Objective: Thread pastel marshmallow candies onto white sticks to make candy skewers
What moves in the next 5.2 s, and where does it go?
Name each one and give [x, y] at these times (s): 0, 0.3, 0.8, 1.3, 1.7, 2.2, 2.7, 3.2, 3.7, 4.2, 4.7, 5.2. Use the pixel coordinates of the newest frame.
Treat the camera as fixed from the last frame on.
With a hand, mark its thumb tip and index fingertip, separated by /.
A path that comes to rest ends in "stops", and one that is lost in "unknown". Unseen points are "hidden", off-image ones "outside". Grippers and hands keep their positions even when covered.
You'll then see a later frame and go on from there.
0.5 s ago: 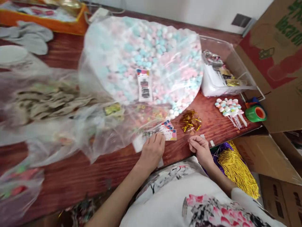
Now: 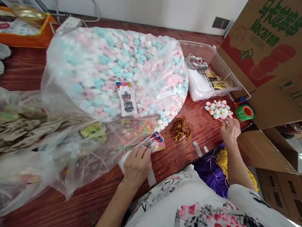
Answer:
pastel marshmallow skewer: hidden hidden [212, 105] [205, 119] [206, 120] [204, 127] [202, 136] [181, 161] [177, 160] [166, 162] [160, 173] [155, 177]
clear printed candy wrapper: hidden hidden hidden hidden hidden [147, 152] [151, 151] [152, 157] [150, 162] [152, 163] [155, 169] [154, 177]
left hand: [148, 153]/[151, 152] [149, 153]/[152, 149] [152, 153]/[155, 154] [150, 151]/[150, 155] [152, 157]/[153, 165] [147, 156]/[146, 160] [153, 163]/[157, 160] [152, 164]/[154, 162] [149, 163]/[146, 167] [152, 167]/[151, 169] [162, 174]/[160, 168] [170, 178]/[162, 176]
right hand: [223, 121]/[223, 119] [225, 119]/[224, 119] [218, 105]/[217, 105] [215, 113]/[213, 115] [216, 118]/[216, 117] unknown

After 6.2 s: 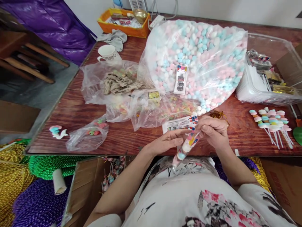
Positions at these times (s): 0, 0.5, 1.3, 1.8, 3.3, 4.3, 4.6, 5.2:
pastel marshmallow skewer: [184, 149] [179, 136] [172, 151] hidden [180, 144] [182, 148] [180, 149] [180, 145]
clear printed candy wrapper: [184, 150] [180, 135] [172, 152] hidden [180, 144] [182, 150] [179, 150] [179, 146]
left hand: [186, 146]/[192, 141] [182, 130]/[181, 131] [182, 140]/[179, 147] [182, 143]/[182, 147] [187, 139]/[185, 137] [191, 142]/[191, 139] [186, 144]/[187, 141] [186, 139]/[188, 138]
right hand: [200, 128]/[194, 132] [184, 134]/[184, 134] [187, 136]/[180, 134] [190, 138]/[189, 141] [229, 114]/[224, 111] [198, 134]/[193, 136] [194, 144]/[192, 144] [201, 138]/[199, 140]

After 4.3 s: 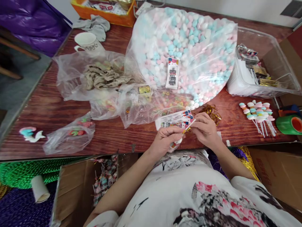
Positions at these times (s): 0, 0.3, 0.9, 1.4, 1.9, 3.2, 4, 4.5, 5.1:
pastel marshmallow skewer: [176, 143] [174, 143] [174, 139] [175, 141] [176, 140] [169, 160] [167, 158] [170, 129] [172, 122]
clear printed candy wrapper: [176, 144] [173, 145] [173, 141] [175, 142] [176, 141] [168, 160] [166, 159] [170, 129] [172, 123]
gold twist tie: [187, 131] [183, 134] [191, 127] [175, 132] [183, 133] hidden hidden hidden hidden
left hand: [185, 135]/[185, 133] [180, 138]/[181, 135] [180, 133]/[182, 132] [180, 136]/[182, 139] [180, 135]/[182, 137] [181, 166]/[179, 163] [176, 168]/[190, 148] [177, 144]/[181, 142] [172, 123]/[174, 105]
right hand: [191, 128]/[187, 130] [188, 138]/[186, 138] [195, 132]/[193, 133] [183, 134]/[178, 134] [185, 136]/[191, 126] [184, 161]/[181, 166] [182, 159]/[183, 160] [177, 123]/[180, 127] [177, 118]/[176, 122]

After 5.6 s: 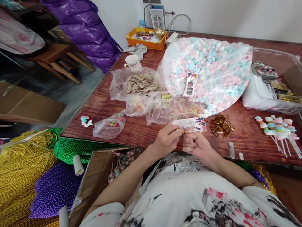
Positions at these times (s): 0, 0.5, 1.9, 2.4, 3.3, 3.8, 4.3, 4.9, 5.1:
pastel marshmallow skewer: hidden hidden [255, 115] [253, 117] [260, 120] [256, 116] [253, 115] [249, 114] [252, 115]
left hand: [178, 134]/[185, 132] [158, 151]/[164, 146] [190, 124]/[191, 125] [187, 124]/[187, 127] stops
right hand: [182, 137]/[186, 138] [193, 136]/[192, 138] [273, 110]/[272, 111] [287, 115]/[287, 121] [289, 120]/[291, 127] [274, 111]/[277, 113] unknown

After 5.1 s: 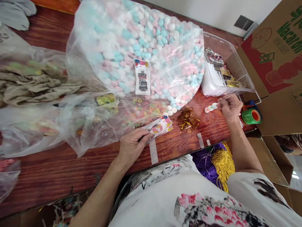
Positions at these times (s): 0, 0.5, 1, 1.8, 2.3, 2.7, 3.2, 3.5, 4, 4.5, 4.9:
pastel marshmallow skewer: [212, 107] [218, 114] [204, 120] [170, 134] [164, 133] [159, 142] [156, 146] [151, 156] [152, 152] [157, 157] [154, 157]
clear printed candy wrapper: [159, 127] [159, 127] [157, 132] [154, 134] [153, 135] [153, 146] [153, 151] [146, 168] [148, 159] [154, 166] [154, 158]
left hand: [151, 135]/[152, 135] [150, 136]/[153, 136] [152, 135]/[152, 137] [153, 137]/[154, 139] [150, 138]/[148, 137] [166, 150]/[163, 144] [166, 157]/[160, 147] [166, 165]/[163, 142] [157, 169]/[153, 163] [166, 186]/[156, 175] [167, 165]/[159, 165]
right hand: [221, 99]/[223, 101] [225, 105]/[228, 107] unknown

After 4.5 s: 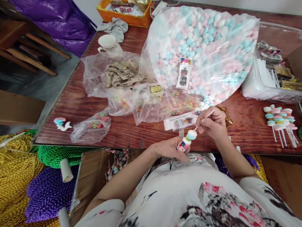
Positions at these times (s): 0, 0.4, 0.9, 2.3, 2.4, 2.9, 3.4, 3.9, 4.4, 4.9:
pastel marshmallow skewer: [189, 138] [184, 139] [182, 134] [180, 140] [182, 135] [179, 135] [176, 137] [180, 146] [183, 144] [178, 151]
clear printed candy wrapper: [183, 146] [183, 141] [180, 136] [179, 141] [180, 136] [178, 135] [175, 139] [180, 146] [183, 144] [179, 151]
left hand: [191, 165]/[183, 155] [193, 150]/[186, 149] [191, 140]/[187, 136] [191, 152]/[187, 143] [189, 146]/[187, 139] [182, 137]/[178, 137] [179, 134]/[176, 133] [173, 143]/[183, 142] [184, 143]/[182, 133] [190, 144]/[189, 145]
right hand: [201, 122]/[205, 122] [186, 132]/[191, 134] [188, 127]/[191, 131] [190, 136]/[190, 138] [196, 130]/[194, 132] [192, 130]/[195, 132] [190, 134]/[188, 138] [191, 145]/[188, 150] [190, 140]/[187, 144] [198, 134]/[194, 137]

